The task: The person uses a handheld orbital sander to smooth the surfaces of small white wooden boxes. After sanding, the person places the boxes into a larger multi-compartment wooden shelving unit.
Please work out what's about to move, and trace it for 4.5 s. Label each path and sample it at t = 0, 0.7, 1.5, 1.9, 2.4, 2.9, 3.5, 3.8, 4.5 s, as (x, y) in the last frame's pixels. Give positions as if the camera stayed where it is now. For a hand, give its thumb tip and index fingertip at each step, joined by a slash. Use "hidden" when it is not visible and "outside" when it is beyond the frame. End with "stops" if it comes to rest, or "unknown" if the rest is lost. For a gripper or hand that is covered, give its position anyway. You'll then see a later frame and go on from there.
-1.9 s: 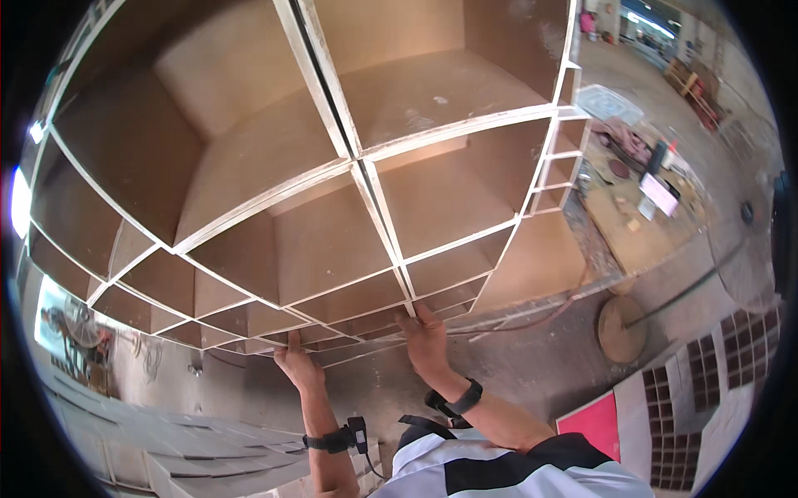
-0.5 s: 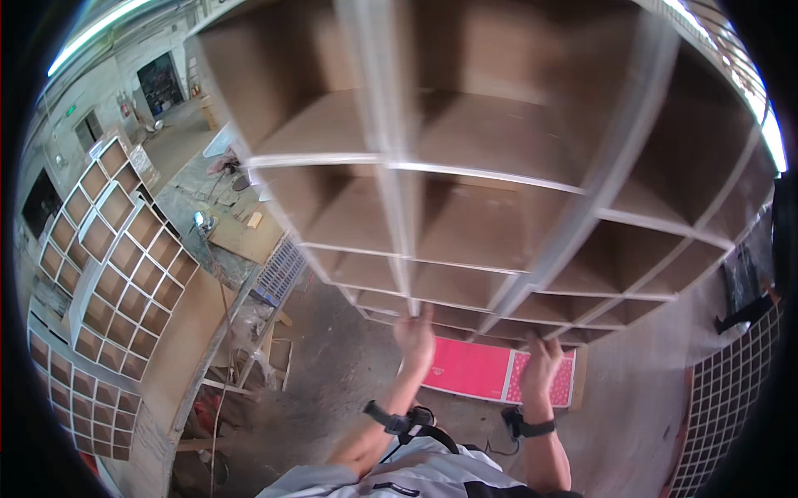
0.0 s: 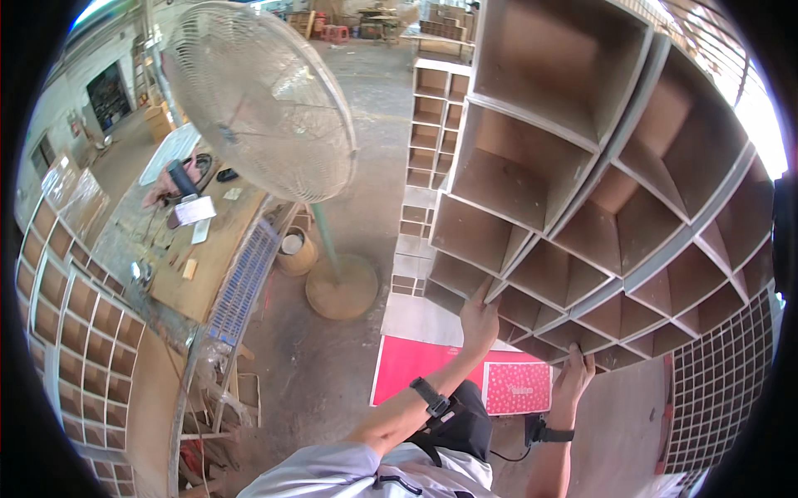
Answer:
stack of white wooden boxes: (592, 218) (480, 130) (445, 145) (450, 154) (457, 165) (471, 169) (480, 171) (485, 179) (474, 189)
left hand: (494, 294)/(489, 274) (440, 186)/(433, 192) (418, 192)/(412, 192) (426, 200)/(422, 196) (439, 197)/(435, 203) (445, 197)/(442, 207) (453, 198)/(441, 188) (409, 224)/(394, 211) (420, 223)/(403, 211)
right hand: (575, 347)/(576, 338) (510, 211)/(513, 204) (491, 205)/(494, 197) (496, 211)/(496, 206) (499, 212)/(499, 209) (506, 212)/(506, 210) (510, 213)/(510, 210) stops

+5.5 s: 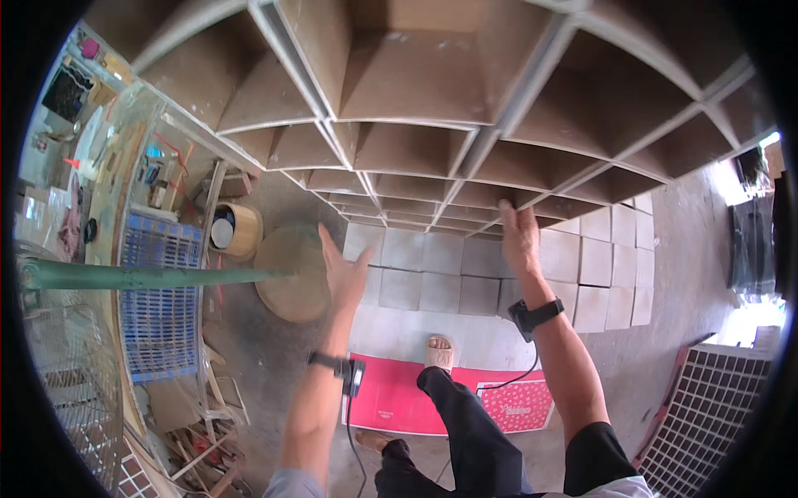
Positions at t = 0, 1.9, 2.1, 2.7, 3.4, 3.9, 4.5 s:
left hand: (369, 254)/(320, 232) outside outside outside stops
right hand: (502, 205)/(509, 191) outside outside outside/(164, 493) stops

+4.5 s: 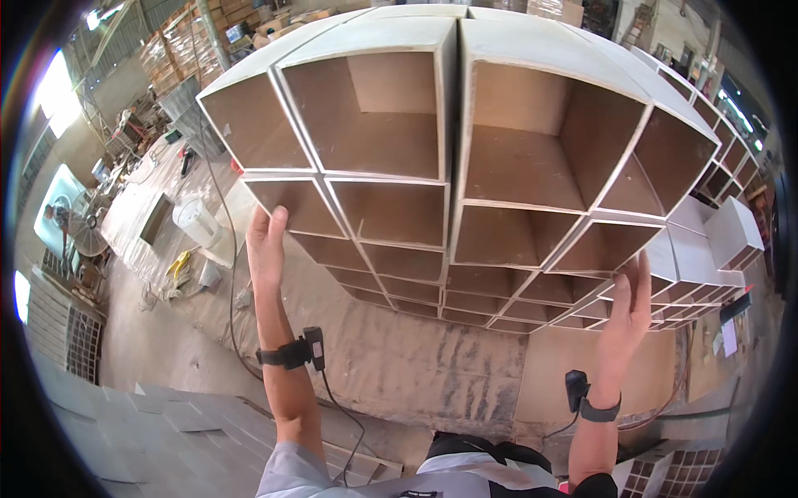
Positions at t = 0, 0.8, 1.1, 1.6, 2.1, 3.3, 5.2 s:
stack of white wooden boxes: (449, 212) (459, 211) (470, 208) (472, 218) (442, 217) (455, 204) (552, 349)
left hand: (280, 206)/(280, 190) (457, 260)/(441, 203) (449, 253)/(433, 215) (385, 276)/(372, 250) (393, 292)/(382, 275) (392, 285)/(388, 274) (461, 482)/(450, 464)
right hand: (626, 278)/(640, 253) (609, 277)/(615, 255) (608, 276)/(618, 252) (597, 318)/(613, 293) (489, 313)/(506, 303) (486, 308)/(490, 297) (572, 468)/(580, 452)

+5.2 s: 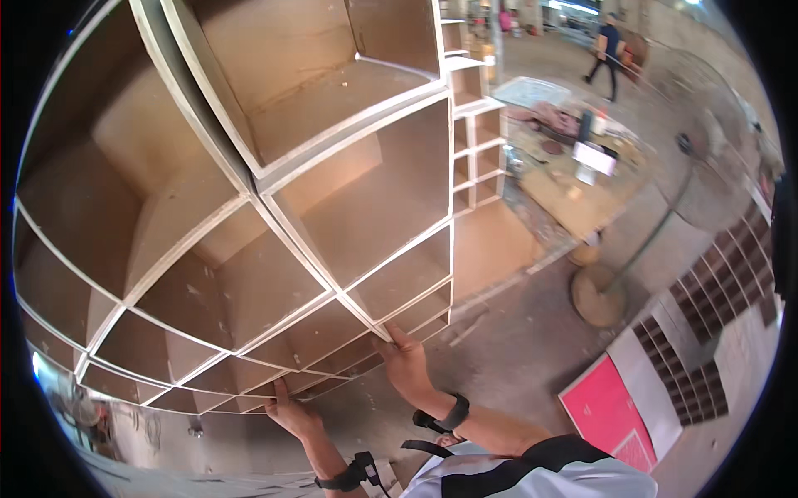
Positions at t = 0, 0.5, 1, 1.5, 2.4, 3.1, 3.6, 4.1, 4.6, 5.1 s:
stack of white wooden boxes: (249, 249) outside hidden hidden hidden (766, 276) (753, 280) (752, 281) stops
right hand: (376, 341)/(376, 324) outside unknown

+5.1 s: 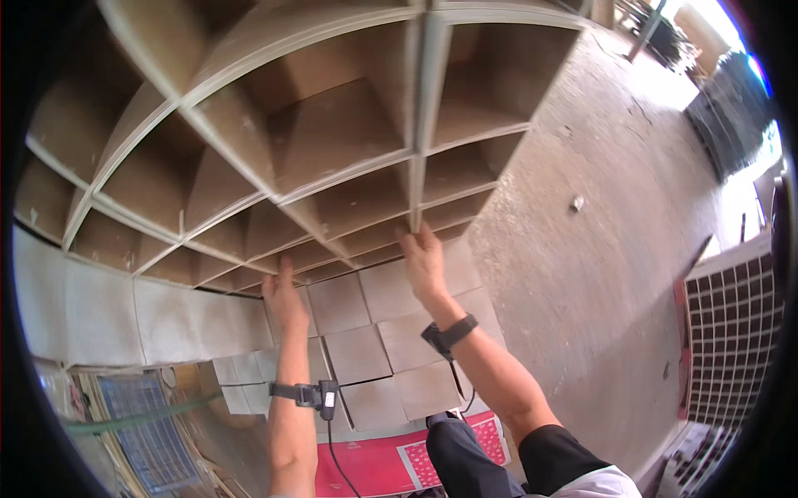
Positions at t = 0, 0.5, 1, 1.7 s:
stack of white wooden boxes: (287, 174) (289, 167) (288, 168) (272, 159)
left hand: (284, 259)/(279, 251) (283, 261)/(277, 251) (287, 269)/(278, 257) (290, 371)/(278, 352)
right hand: (401, 230)/(401, 218) (400, 231)/(407, 212) (399, 236)/(406, 216) (465, 369)/(466, 344)

